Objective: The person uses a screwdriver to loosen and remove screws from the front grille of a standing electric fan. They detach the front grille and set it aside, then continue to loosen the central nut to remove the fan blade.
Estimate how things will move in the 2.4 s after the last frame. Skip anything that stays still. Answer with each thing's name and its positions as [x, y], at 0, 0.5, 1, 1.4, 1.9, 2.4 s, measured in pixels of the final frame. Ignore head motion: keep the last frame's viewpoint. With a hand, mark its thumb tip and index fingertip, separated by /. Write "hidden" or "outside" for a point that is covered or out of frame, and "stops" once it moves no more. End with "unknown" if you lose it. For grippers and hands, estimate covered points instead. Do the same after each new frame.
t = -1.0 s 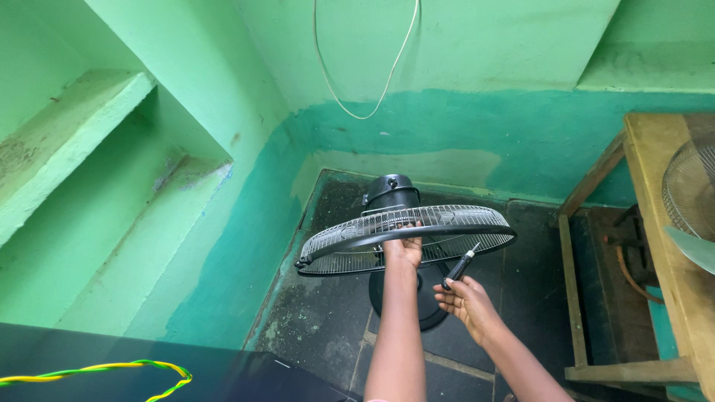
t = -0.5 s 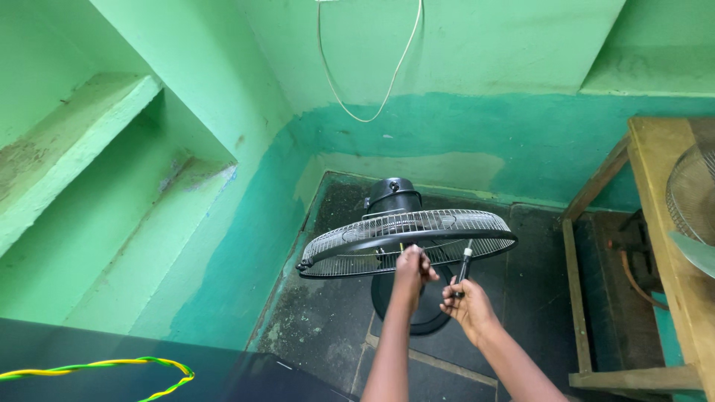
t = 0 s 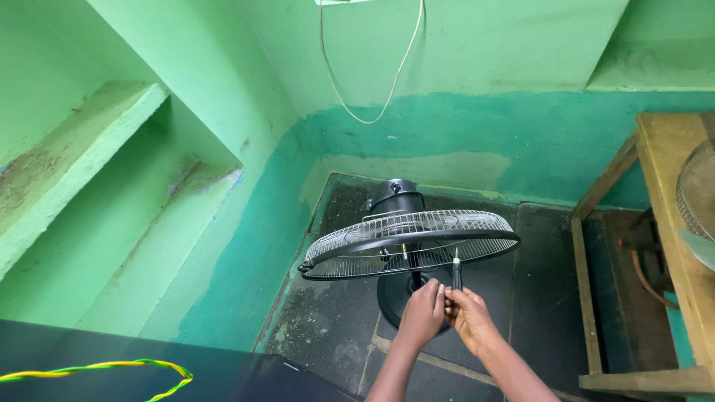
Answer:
black-handled screwdriver: [456, 275] [609, 282] [620, 281] [450, 299] [437, 258] [434, 256]
left hand: [442, 287]/[438, 293] [464, 297]/[457, 296] [440, 272]/[438, 271] [406, 235]/[400, 228] [407, 217]/[391, 216] [405, 218]/[389, 220]
right hand: [451, 290]/[449, 293] [588, 295]/[588, 294] [601, 292]/[603, 298] [457, 306]/[451, 311] [441, 259]/[436, 264] [440, 254]/[434, 261]

